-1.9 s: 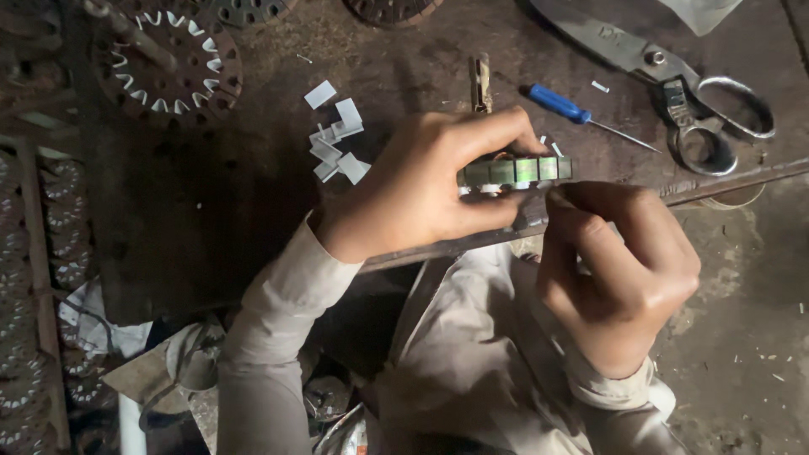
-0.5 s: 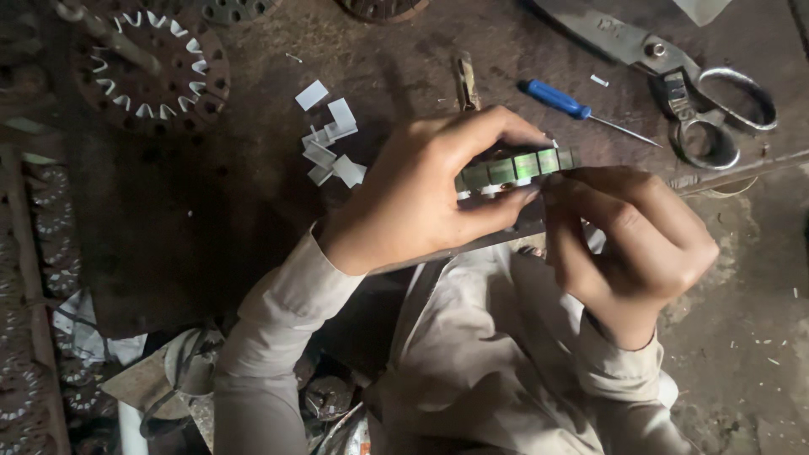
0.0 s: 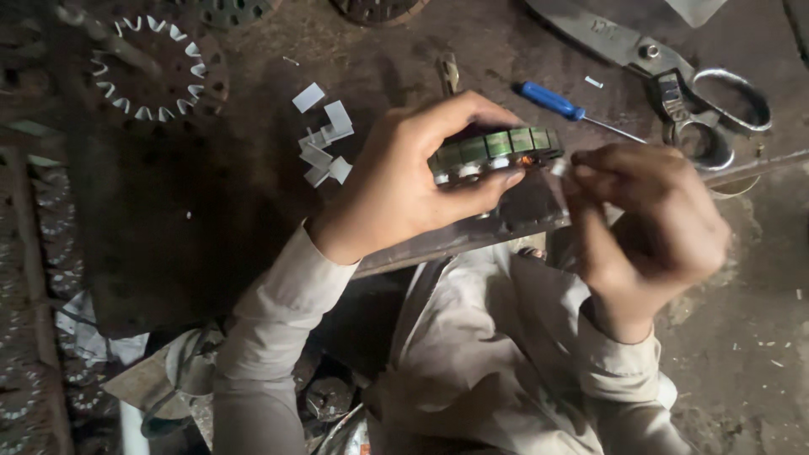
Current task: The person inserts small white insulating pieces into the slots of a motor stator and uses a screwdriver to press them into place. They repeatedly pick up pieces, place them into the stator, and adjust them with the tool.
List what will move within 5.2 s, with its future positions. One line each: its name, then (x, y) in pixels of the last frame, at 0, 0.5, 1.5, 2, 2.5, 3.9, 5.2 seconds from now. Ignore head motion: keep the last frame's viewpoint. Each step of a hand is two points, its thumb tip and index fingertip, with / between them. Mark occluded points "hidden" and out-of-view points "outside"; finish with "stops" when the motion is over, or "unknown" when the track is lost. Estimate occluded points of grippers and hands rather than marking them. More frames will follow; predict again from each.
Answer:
motor stator with copper windings and shaft: (490, 152) (506, 157) (519, 171) (515, 174) (483, 200) (470, 234) (467, 192)
small folded white insulating piece: (557, 167) (548, 177) (536, 184) (552, 181) hidden hidden hidden
left hand: (510, 179)/(507, 137) (522, 181)/(522, 142) (526, 202)/(536, 139) (522, 198)/(543, 145) (480, 228)/(478, 170) (490, 248)/(472, 214) (487, 218)/(485, 179)
right hand: (581, 180)/(597, 179) (579, 193)/(583, 175) (560, 181)/(559, 163) (560, 223)/(564, 185) (500, 266)/(543, 153) (445, 275)/(495, 186) (450, 254)/(500, 158)

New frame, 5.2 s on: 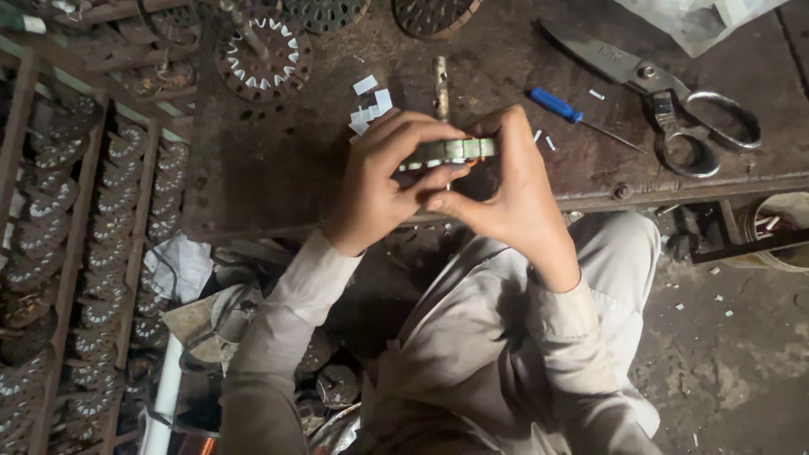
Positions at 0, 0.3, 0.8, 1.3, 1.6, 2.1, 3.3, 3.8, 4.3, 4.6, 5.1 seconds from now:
motor stator with copper windings and shaft: (445, 153) (452, 145) (471, 133) (478, 140) (487, 136) (487, 124) (461, 137) (499, 135) (500, 137) (499, 133) (491, 136)
blue-handled screwdriver: (576, 118) (576, 118) (576, 118) (576, 118) (576, 118) (578, 135) (736, 139) (718, 158) (665, 162) (670, 86) (617, 143)
left hand: (458, 175)/(454, 134) (464, 168)/(453, 119) (494, 143)/(482, 102) (501, 149)/(492, 113) (502, 147)/(497, 108) (505, 138)/(499, 94) (478, 137)/(472, 86) (508, 152)/(495, 102) (505, 152)/(490, 106) (502, 151)/(503, 101) (497, 153)/(504, 108)
right hand: (428, 207)/(480, 136) (443, 209)/(505, 107) (505, 288)/(547, 260) unknown

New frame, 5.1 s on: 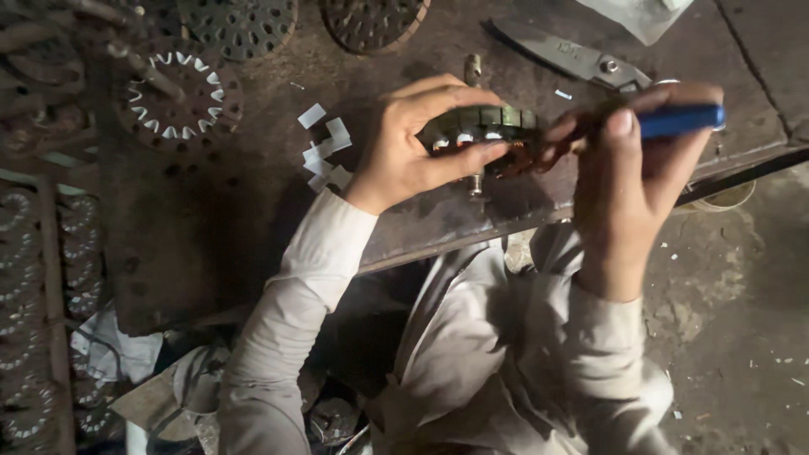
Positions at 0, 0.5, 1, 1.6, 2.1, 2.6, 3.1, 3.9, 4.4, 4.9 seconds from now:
motor stator with copper windings and shaft: (479, 134) (502, 135) (508, 136) (507, 133) (512, 142) (514, 142) (491, 128) (461, 108) stops
blue-handled screwdriver: (619, 126) (623, 155) (622, 164) (670, 165) (628, 149) (604, 169) (649, 154) (547, 146) stops
large metal scissors: (612, 71) (612, 71) (612, 71) (612, 71) (612, 71) (612, 71) (612, 71) (612, 71) (612, 71) (633, 63)
left hand: (494, 152)/(496, 103) (500, 159)/(507, 113) (503, 168)/(510, 123) (499, 168)/(506, 123) (504, 174)/(509, 130) (501, 173)/(513, 131) (480, 135)/(479, 86) (397, 39)/(395, 1) (317, 98)/(303, 81) (321, 94)/(303, 73)
right hand: (610, 110)/(643, 92) (624, 152)/(648, 146) (669, 168)/(717, 153) (703, 187)/(778, 172) (597, 198)/(718, 141) (551, 217)/(639, 156) (626, 156)/(644, 124) (583, 174)/(591, 129) (649, 162)/(666, 118) (669, 157)/(675, 123)

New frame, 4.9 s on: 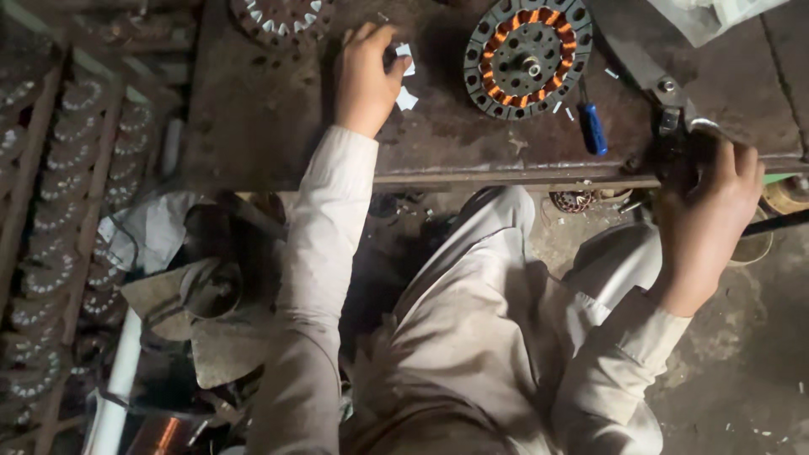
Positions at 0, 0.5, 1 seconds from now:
large metal scissors: (669, 94) (659, 132) (673, 184)
left hand: (406, 60)/(399, 37) (378, 5)/outside (695, 99)/(734, 83)
right hand: (685, 184)/(695, 151) (646, 191)/(673, 183) (600, 184)/(625, 189)

